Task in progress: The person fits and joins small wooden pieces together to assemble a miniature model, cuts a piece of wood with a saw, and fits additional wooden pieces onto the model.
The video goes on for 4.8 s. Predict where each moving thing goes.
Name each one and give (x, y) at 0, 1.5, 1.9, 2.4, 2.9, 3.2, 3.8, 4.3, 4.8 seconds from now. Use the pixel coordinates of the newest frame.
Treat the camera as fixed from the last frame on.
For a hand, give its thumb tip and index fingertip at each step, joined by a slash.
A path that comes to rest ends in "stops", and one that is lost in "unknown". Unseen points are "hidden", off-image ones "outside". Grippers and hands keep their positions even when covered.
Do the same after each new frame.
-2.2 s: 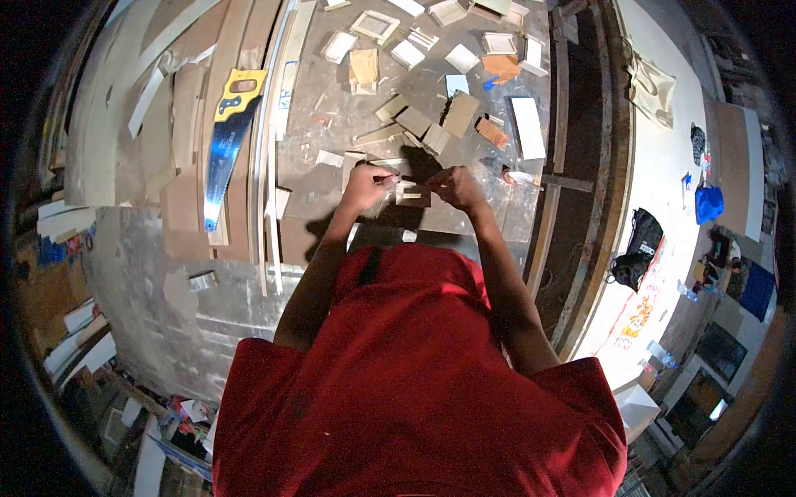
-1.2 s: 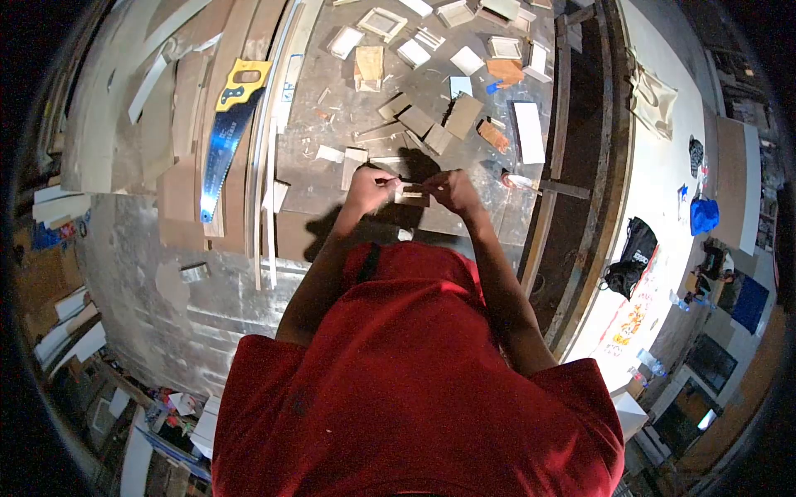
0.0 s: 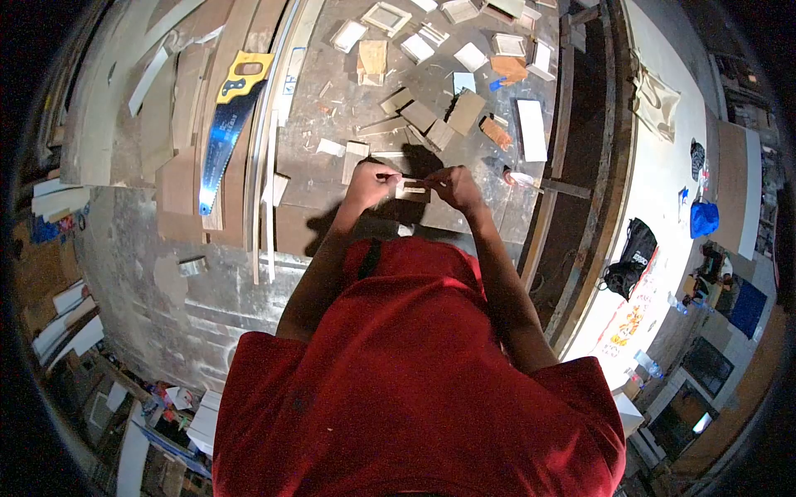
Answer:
left hand: (399, 177)/(398, 174) (397, 178)/(395, 176) (397, 178)/(396, 175) (397, 178)/(396, 175) (398, 178)/(396, 176) (399, 179)/(397, 176) (403, 179)/(396, 177) (406, 181)/(399, 188) (411, 184)/(403, 190)

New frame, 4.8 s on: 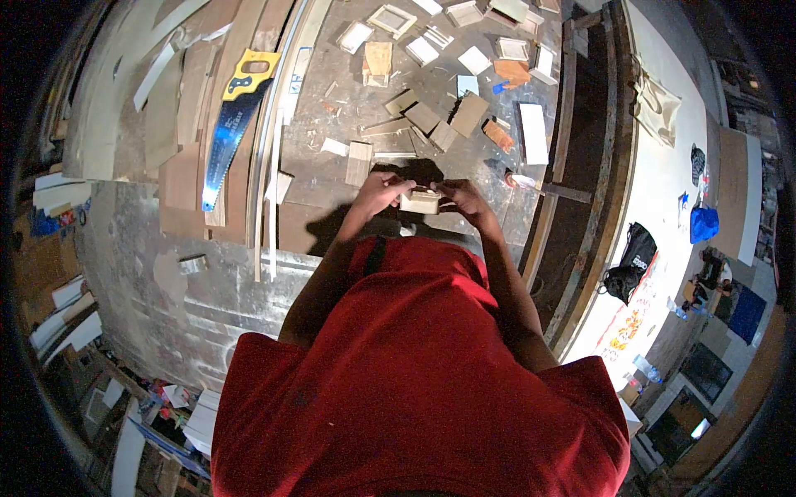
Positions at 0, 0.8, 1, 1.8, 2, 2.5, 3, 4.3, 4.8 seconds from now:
miniature wooden model: (419, 200) (428, 200) (432, 185) (426, 198) (427, 204) (414, 226) (400, 263) (395, 255) (363, 263)
short wooden stick: hidden hidden hidden hidden hidden hidden (524, 216) hidden (464, 190)
left hand: (414, 184)/(407, 190) (421, 179)/(415, 188) (417, 180)/(421, 172) (405, 203)/(420, 167) (401, 207)/(425, 166) (362, 211)/(426, 175) (355, 231)/(433, 197) (391, 209)/(421, 215) (362, 211)/(405, 219)
right hand: (435, 184)/(432, 193) (440, 189)/(434, 193) (446, 177)/(438, 182) (449, 191)/(446, 192) (453, 192)/(449, 196) (461, 225)/(445, 237) (492, 271)/(469, 274) (475, 211)/(478, 194) (472, 205)/(472, 199)

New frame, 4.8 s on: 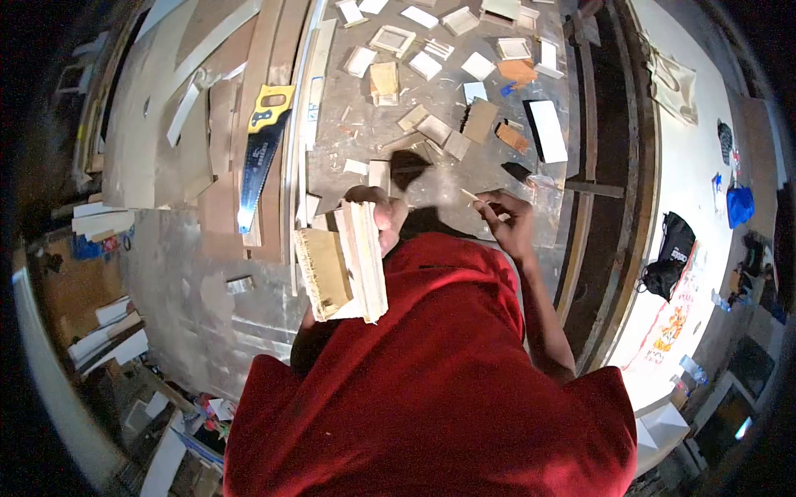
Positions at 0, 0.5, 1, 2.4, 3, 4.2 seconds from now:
miniature wooden model: (342, 263) (342, 277) (348, 287) (386, 304) (374, 302) (382, 310)
short wooden stick: (471, 195) (413, 268) (411, 295) (458, 297) (437, 305) (445, 308)
left hand: (337, 220)/(378, 224) (347, 226)/(389, 228) (345, 238)/(389, 241) (378, 260)/(416, 261) (369, 256)/(405, 259) (380, 261)/(417, 259)
right hand: (480, 209)/(480, 202) (440, 272)/(434, 257) (436, 294)/(431, 280) (471, 303)/(475, 284) (456, 303)/(459, 287) (460, 303)/(459, 289)

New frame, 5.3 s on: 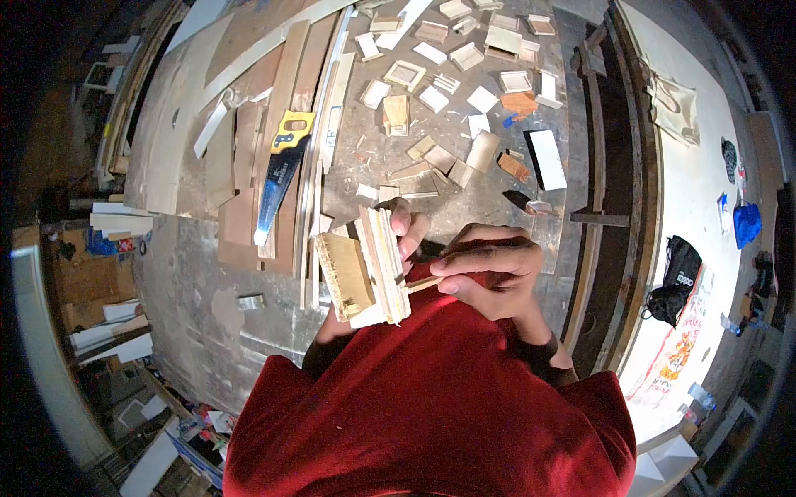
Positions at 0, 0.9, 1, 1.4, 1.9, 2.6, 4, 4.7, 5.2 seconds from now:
miniature wooden model: (363, 270) (362, 252) (364, 253) (364, 255) (371, 259) (402, 291) (374, 261) (376, 257) (364, 245)
short wooden stick: (424, 285) (428, 276) (428, 265) (436, 276) hidden hidden hidden hidden hidden
left hand: (360, 224)/(391, 231) (299, 259)/(379, 201) (301, 256)/(375, 198) (304, 250)/(370, 200) (301, 267)/(357, 202) (375, 334)/(383, 228) (409, 308)/(345, 210) (393, 308)/(389, 217) (369, 316)/(384, 213)
right hand: (440, 283)/(439, 270) (441, 281)/(439, 270) (444, 276)/(441, 265) (448, 286)/(444, 274) (474, 218)/(474, 214) (487, 237)/(477, 222) (428, 250)/(435, 229) (448, 257)/(450, 224) (462, 231)/(453, 202)

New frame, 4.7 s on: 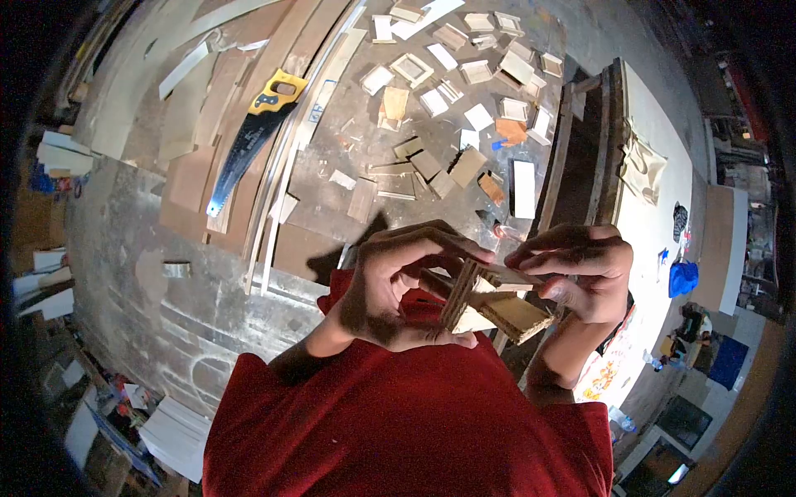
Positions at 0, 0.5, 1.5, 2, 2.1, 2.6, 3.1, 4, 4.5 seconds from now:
miniature wooden model: (495, 299) (486, 286) (441, 209) (421, 227) stops
long thin wooden strip: (396, 196) (396, 196) (396, 196) (396, 196) (396, 196) (396, 196) (408, 228) (412, 237) (415, 236)
left hand: (466, 342)/(485, 251) (457, 354)/(463, 239) (429, 235)/(424, 192) (357, 224)/(353, 208) (370, 214)/(370, 199) (388, 199)/(398, 184) (409, 227)/(413, 220) (400, 238)/(401, 233) (404, 235)/(405, 234)
right hand: (531, 299)/(528, 266) (548, 278)/(541, 249) (470, 221)/(459, 225) (433, 236)/(426, 238) (433, 236)/(426, 237) (443, 237)/(445, 237) (446, 237)/(446, 229) (436, 247)/(435, 239) (440, 244)/(439, 236)

